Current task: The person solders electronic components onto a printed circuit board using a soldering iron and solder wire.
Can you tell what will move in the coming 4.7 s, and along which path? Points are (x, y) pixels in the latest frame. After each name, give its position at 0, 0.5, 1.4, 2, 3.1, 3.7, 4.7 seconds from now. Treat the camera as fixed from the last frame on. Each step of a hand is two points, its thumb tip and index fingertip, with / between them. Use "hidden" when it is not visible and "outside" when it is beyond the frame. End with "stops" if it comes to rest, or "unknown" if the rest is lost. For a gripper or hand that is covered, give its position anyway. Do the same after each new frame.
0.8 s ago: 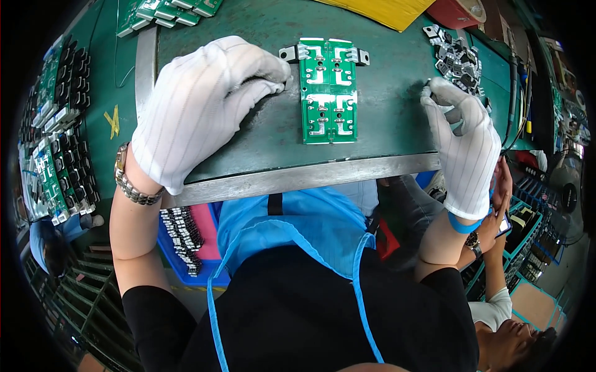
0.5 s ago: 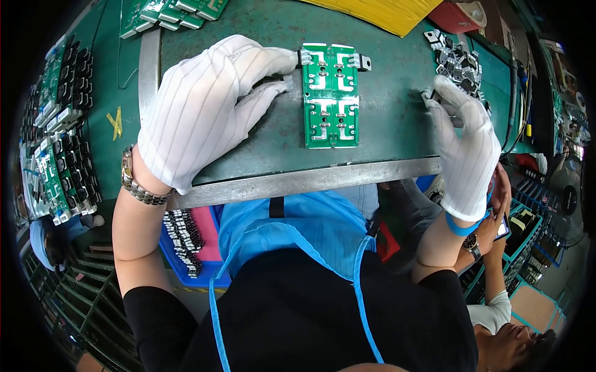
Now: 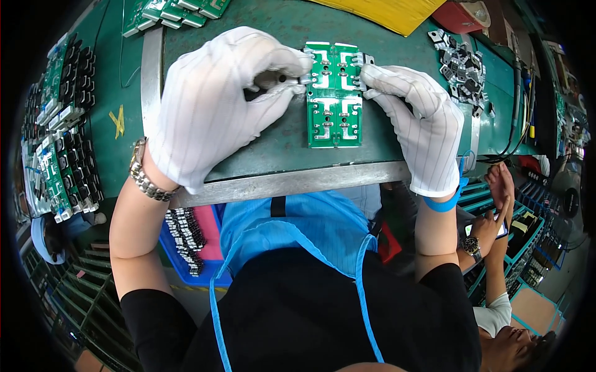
black transistor with metal tab: hidden hidden hidden hidden (275, 49) (273, 65) (307, 105)
black transistor with metal tab: hidden hidden hidden hidden hidden (401, 96) (366, 108)
left hand: (283, 85)/(298, 67) (287, 92)/(304, 73) (269, 69)/(293, 37) (365, 104)/(413, 63) (266, 65)/(273, 30) (258, 81)/(253, 60) (293, 124)/(297, 101)
right hand: (377, 94)/(375, 77) (378, 94)/(375, 77) (431, 112)/(443, 88) (399, 95)/(435, 45) (390, 108)/(395, 84) (392, 115)/(400, 92) (380, 119)/(376, 103)

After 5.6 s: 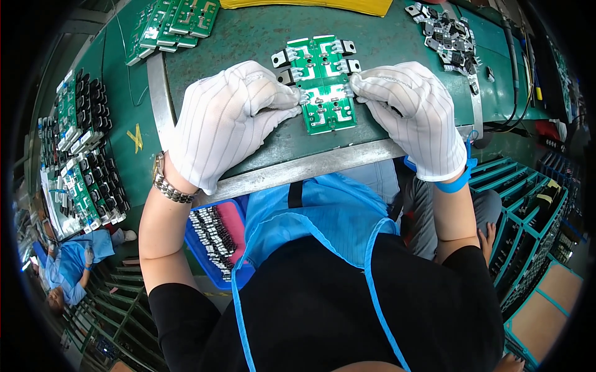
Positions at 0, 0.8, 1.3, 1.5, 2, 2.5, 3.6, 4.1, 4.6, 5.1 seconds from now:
black transistor with metal tab: hidden hidden hidden hidden hidden hidden (381, 119) (254, 126) (277, 125) (302, 125)
black transistor with metal tab: (490, 73) (490, 73) (490, 73) (490, 73) (490, 73) (490, 73) (490, 73) (493, 76) (361, 112) (356, 114)
left hand: (285, 116)/(283, 101) (284, 113)/(289, 106) (315, 101)/(315, 92) (324, 105)/(318, 96) (283, 113)/(304, 90) (283, 99)/(300, 67) (353, 135)/(378, 104) (234, 134)/(246, 110) (298, 138)/(304, 119) (288, 133)/(300, 116)
right hand: (374, 103)/(362, 87) (372, 98)/(360, 82) (370, 89)/(364, 74) (376, 97)/(374, 81) (370, 101)/(360, 87) (477, 89)/(485, 80) (374, 133)/(379, 113) (500, 81)/(494, 62) (378, 122)/(380, 109) (375, 113)/(371, 98)

